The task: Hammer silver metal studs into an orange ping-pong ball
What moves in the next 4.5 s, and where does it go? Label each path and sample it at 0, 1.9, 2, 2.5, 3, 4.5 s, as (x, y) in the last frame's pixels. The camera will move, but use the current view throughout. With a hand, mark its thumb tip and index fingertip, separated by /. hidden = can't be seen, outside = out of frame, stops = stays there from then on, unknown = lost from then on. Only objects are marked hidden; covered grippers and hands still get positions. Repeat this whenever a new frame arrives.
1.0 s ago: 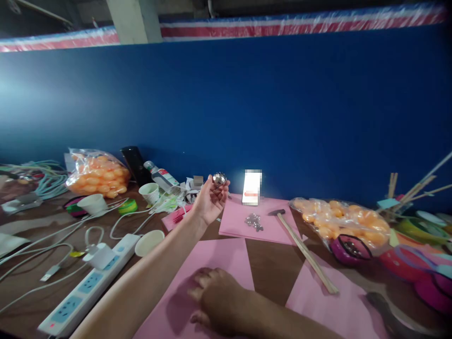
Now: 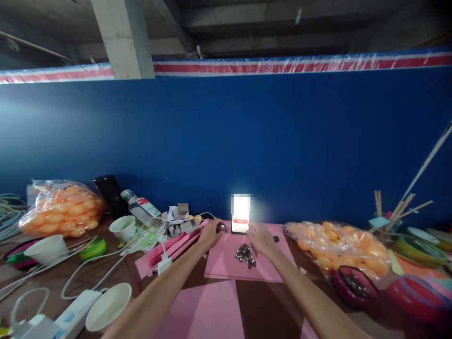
silver stud-covered ball: (221, 227) (212, 220) (212, 221) (215, 222) hidden (214, 222)
left hand: (221, 231)/(225, 224) (215, 222)/(214, 218) (213, 220)/(212, 219) (211, 225)/(215, 215) (224, 235)/(228, 226) (235, 243)/(238, 241)

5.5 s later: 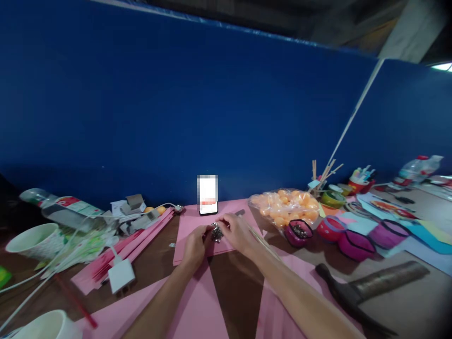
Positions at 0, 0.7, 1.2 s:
right hand: (222, 222)/(217, 222) (286, 199)/(288, 197) (281, 199)/(281, 195)

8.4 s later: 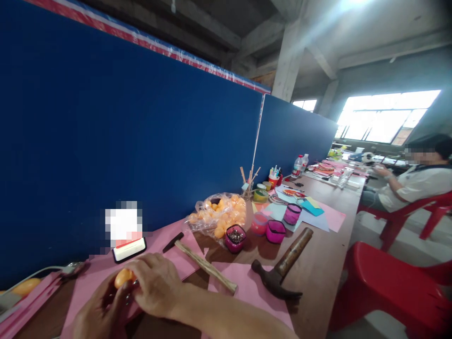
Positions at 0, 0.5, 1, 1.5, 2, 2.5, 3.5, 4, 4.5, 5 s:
orange ping-pong ball: (125, 279) (128, 279) (131, 276) (129, 277) (127, 275) (126, 276) (121, 276) (100, 281) (99, 280) (104, 278)
right hand: (129, 286)/(127, 268) (136, 283)/(126, 271) (140, 280)/(131, 269) (138, 281)/(126, 271) (133, 277)/(127, 268) (132, 277)/(128, 267) (145, 198)/(132, 198) (156, 266)/(155, 260) (128, 302)/(126, 301) (143, 289)/(142, 282)

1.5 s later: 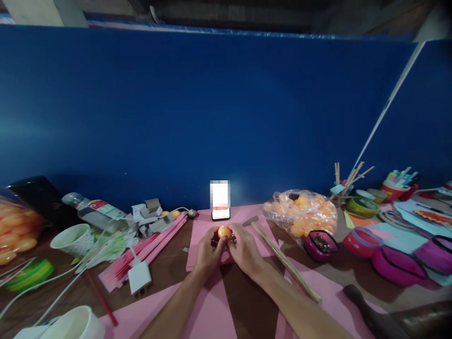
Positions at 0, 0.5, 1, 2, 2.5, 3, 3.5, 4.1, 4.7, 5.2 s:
orange ping-pong ball: (225, 233) (224, 230) (224, 231) (218, 229) (208, 226) (207, 225) (209, 225) (211, 226) (217, 228) (220, 230)
left hand: (225, 236)/(225, 228) (221, 235)/(223, 221) (222, 235)/(226, 224) (222, 232)/(218, 226) (209, 227)/(211, 224) (209, 227)/(210, 224) (210, 227)/(210, 224) (212, 228)/(213, 225) (223, 232)/(218, 223) (225, 235)/(219, 224)
right hand: (230, 238)/(224, 228) (228, 234)/(224, 226) (228, 234)/(224, 225) (254, 176)/(241, 174) (240, 233)/(238, 229) (221, 249)/(219, 248) (231, 246)/(229, 241) (243, 237)/(242, 238) (241, 234)/(239, 237) unknown

